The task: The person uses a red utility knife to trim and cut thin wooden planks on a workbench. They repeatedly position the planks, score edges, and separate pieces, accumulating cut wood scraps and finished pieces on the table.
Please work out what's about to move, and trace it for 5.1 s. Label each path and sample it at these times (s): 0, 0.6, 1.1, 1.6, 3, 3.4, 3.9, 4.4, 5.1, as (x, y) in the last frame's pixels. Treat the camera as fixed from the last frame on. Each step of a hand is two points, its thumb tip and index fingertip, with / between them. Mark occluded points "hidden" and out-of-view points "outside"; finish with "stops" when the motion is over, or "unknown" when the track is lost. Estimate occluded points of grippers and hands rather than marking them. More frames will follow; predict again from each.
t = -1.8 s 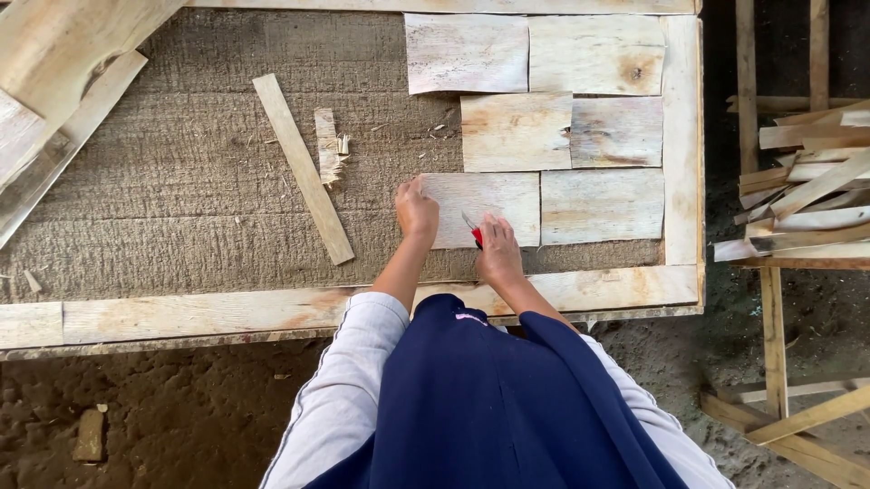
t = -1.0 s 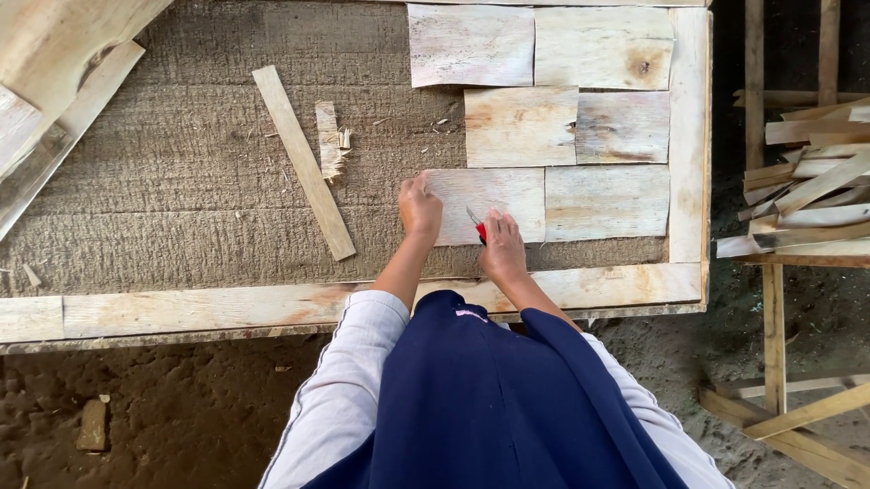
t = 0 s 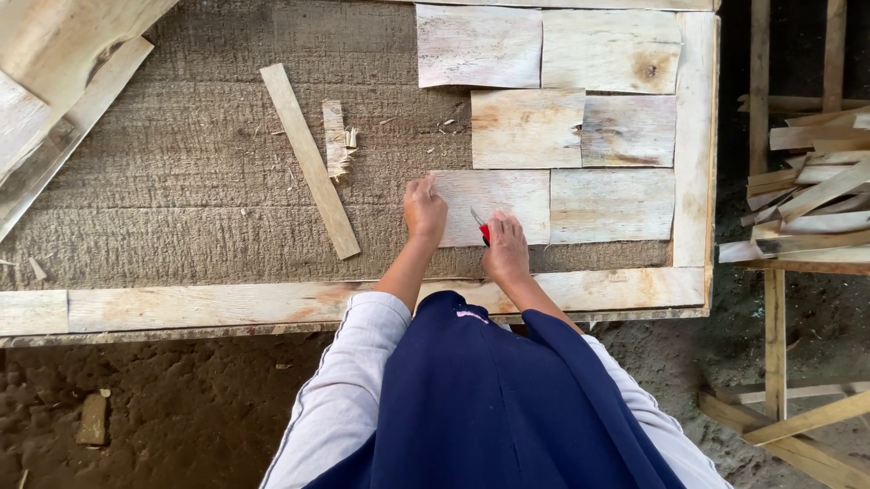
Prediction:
red utility knife: (485, 232) (393, 231) (318, 207) (282, 186) outside (70, 138) (204, 156) (256, 194) (252, 174)
narrow straight wooden strip: (310, 162) (310, 162) (303, 164) (285, 148) (308, 113) stops
pinkish rectangular veneer piece: (19, 120) (19, 120) (19, 120) (19, 120) (3, 128) (70, 96) (210, 138) (240, 168) (223, 189)
left hand: (435, 199)/(438, 180) (337, 216)/(334, 201) (286, 230)/(290, 226) (202, 218)/(214, 208) outside outside (64, 165)/(75, 161) (125, 205)/(119, 197) (226, 192)/(230, 157)
right hand: (493, 250)/(488, 230) (383, 242)/(392, 228) (306, 230)/(332, 209) (274, 196)/(283, 182) outside (27, 112)/(63, 109) (182, 131)/(192, 137) (227, 210)/(263, 193) (222, 171)/(254, 173)

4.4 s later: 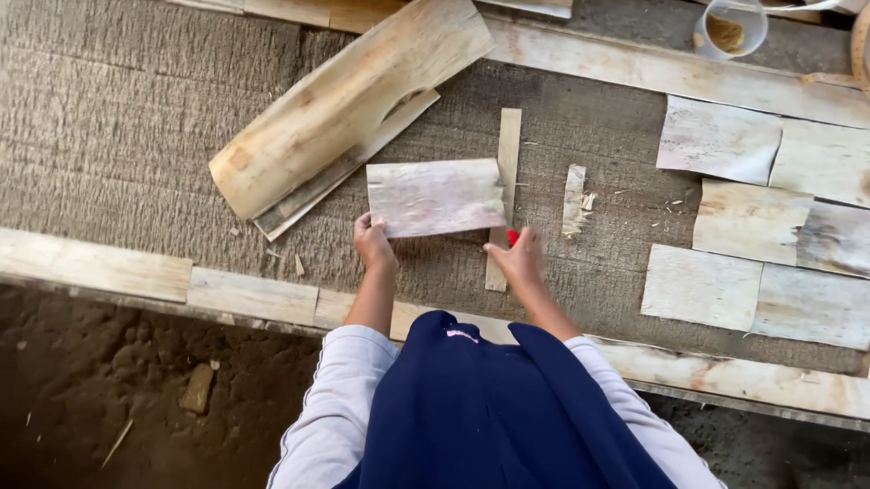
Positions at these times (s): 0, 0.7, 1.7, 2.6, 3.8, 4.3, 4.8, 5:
red utility knife: (514, 238) (515, 219) (503, 218) (504, 231) (506, 239) (507, 230) (535, 221) (548, 222)
narrow straight wooden strip: (504, 198) (504, 198) (504, 198) (504, 198) (504, 198) (504, 198) (504, 198) (554, 179)
pinkish rectangular veneer piece: (436, 197) (430, 210) (429, 210) (429, 210) (429, 210) (432, 211) (445, 201) (451, 188)
left hand: (382, 223)/(374, 214) (477, 229)/(488, 198) (480, 227)/(485, 199) (480, 227)/(485, 197) (483, 227)/(486, 198) (407, 208)/(387, 178) (386, 196)/(390, 202) (382, 193)/(388, 197)
right hand: (485, 247)/(517, 237) (493, 213)/(511, 218) (490, 217)/(503, 218) (490, 234)/(503, 236) (495, 245)/(508, 245) (492, 226)/(500, 216) (515, 206)/(527, 205) (516, 226)/(548, 221)

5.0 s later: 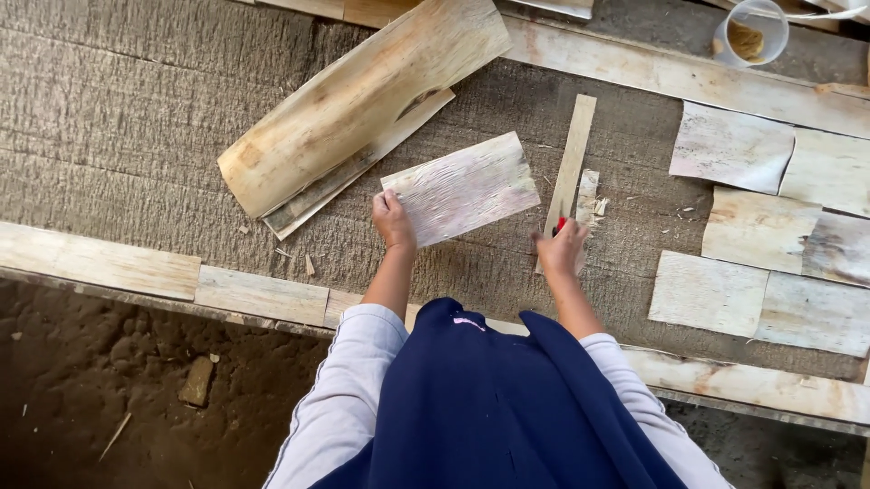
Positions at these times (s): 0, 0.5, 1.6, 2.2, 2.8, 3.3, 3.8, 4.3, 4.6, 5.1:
red utility knife: (560, 227) (572, 240) (638, 247) (625, 232) (635, 226) (668, 211) (640, 243) (685, 237) (667, 243) (630, 278)
narrow straight wooden strip: (567, 183) (485, 193) stops
pinkish rectangular veneer piece: (462, 189) (479, 180) (590, 191) (645, 202) (644, 201) (615, 201) (628, 192) (627, 191) (625, 200) (605, 199)
small splintered wood scrap: (587, 201) (588, 202) (500, 212) stops
left hand: (393, 193)/(399, 197) (407, 186)/(414, 188) (520, 181)/(523, 171) (581, 179)/(585, 170) (582, 175)/(587, 166) (575, 162)/(571, 132) (571, 205)/(553, 187) (552, 187)/(553, 174) (558, 191)/(568, 185) (544, 200)/(540, 180)
right hand: (528, 230)/(560, 226) (561, 243)/(585, 228) (628, 258)/(637, 247) (625, 246)/(633, 221) (635, 231)/(638, 217) (642, 209)/(647, 212) (631, 229)/(639, 229) (686, 217)/(683, 222) (672, 225)/(668, 228) (618, 268)/(622, 269)

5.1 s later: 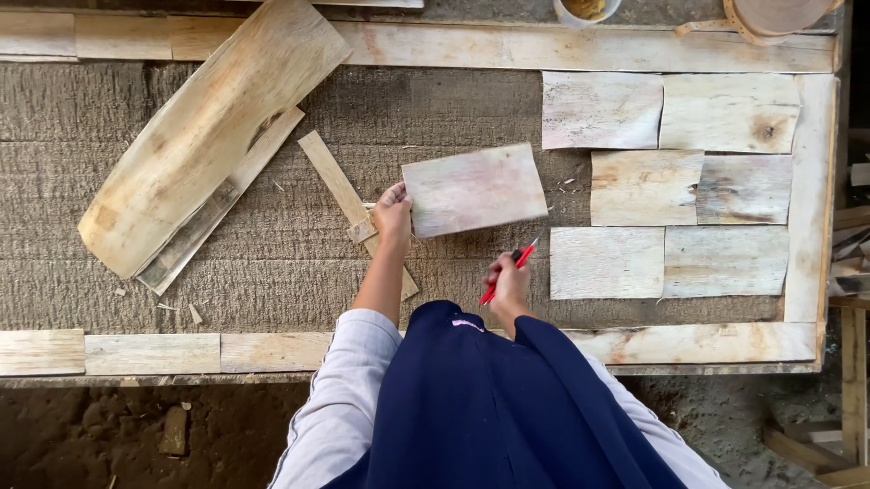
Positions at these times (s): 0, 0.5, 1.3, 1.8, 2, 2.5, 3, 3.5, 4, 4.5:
red utility knife: (514, 266) (513, 227) (516, 215) (517, 214) (518, 213) (517, 212) stops
pinkish rectangular veneer piece: (474, 190) (509, 189) (523, 184) stops
left hand: (412, 204)/(406, 184) (444, 197)/(442, 177) (462, 188)/(460, 169) (463, 187)/(463, 171) (461, 187)/(461, 172) (464, 186)/(464, 170) (465, 188)/(465, 175) stops
right hand: (499, 258)/(505, 258) (509, 223)/(508, 220) (509, 214)/(516, 208) (509, 217)/(517, 208) (511, 217)/(517, 208) (511, 216)/(518, 207) (511, 215)/(516, 206) stops

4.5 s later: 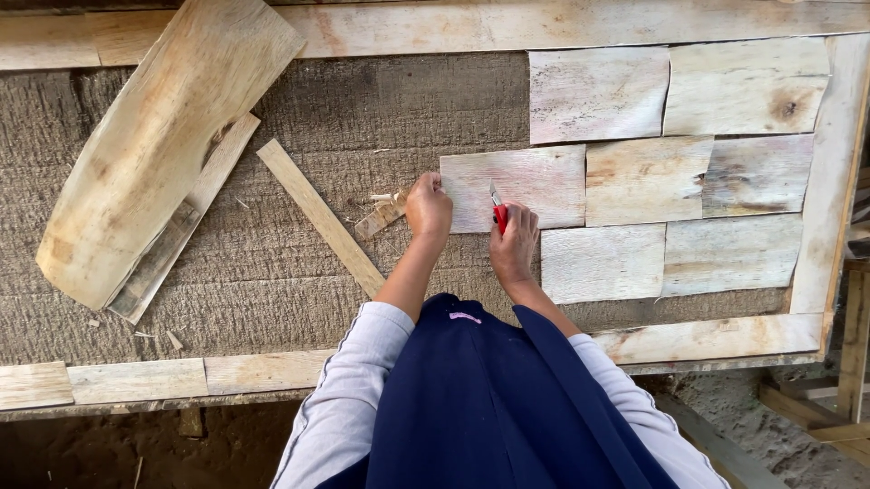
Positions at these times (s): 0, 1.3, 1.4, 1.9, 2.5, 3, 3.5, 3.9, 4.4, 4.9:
red utility knife: (500, 216) (498, 213) (498, 213) (498, 215) (480, 222) (355, 277) (321, 281) (319, 281) (230, 277) (225, 243)
narrow straight wooden strip: (325, 220) (325, 220) (325, 220) (325, 220) (325, 220) (322, 221) (286, 246) (295, 241) (212, 222) (202, 168)
left hand: (444, 193)/(443, 184) (445, 201)/(441, 192) (446, 202)/(440, 192) (445, 188)/(447, 157) (415, 198)/(411, 167) (293, 256)/(293, 241) (242, 260)/(245, 246) (217, 252)/(220, 241) (171, 225)/(189, 220) (169, 203)/(178, 197)
right hand: (495, 221)/(501, 210) (494, 222)/(502, 212) (494, 224)/(502, 214) (494, 226)/(501, 213) (475, 227)/(480, 219) (354, 295)/(360, 263) (316, 295)/(320, 279) (307, 291)/(311, 280) (214, 280)/(223, 274) (209, 246)/(222, 237)

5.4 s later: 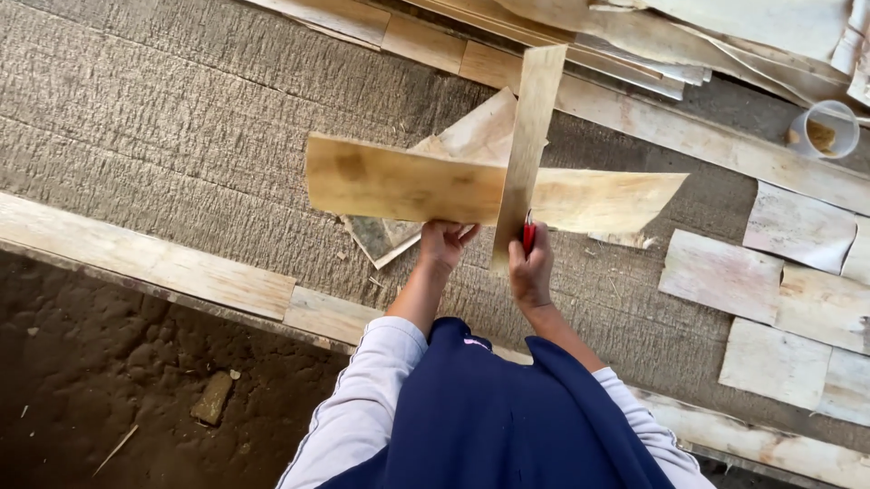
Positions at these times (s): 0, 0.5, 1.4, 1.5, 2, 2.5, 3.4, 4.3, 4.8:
red utility knife: (529, 236) (567, 244) (597, 273) (577, 277) (527, 276) (525, 280) (567, 256) (556, 244) (549, 249)
narrow straight wooden strip: (525, 153) (553, 176) (617, 208) (578, 221) (516, 242) (513, 249) (499, 240) (503, 238) (476, 204)
long curved yellowish veneer sheet: (483, 190) (493, 187) (508, 257) (501, 258) (500, 245) stops
left hand: (460, 226)/(456, 209) (468, 221)/(465, 209) (468, 222)/(460, 232) (461, 225)/(453, 234) (489, 266)/(487, 233) (482, 262)/(486, 231) (529, 272)/(517, 224) (533, 256)/(518, 217) (485, 216)/(496, 180)
right hand: (515, 243)/(521, 235) (550, 250)/(564, 248) (583, 265)/(587, 267) (560, 272)/(564, 276) (516, 278)/(525, 265) (515, 285)/(525, 265) (559, 258)/(565, 261) (551, 250)/(553, 251) (543, 248)/(546, 252)

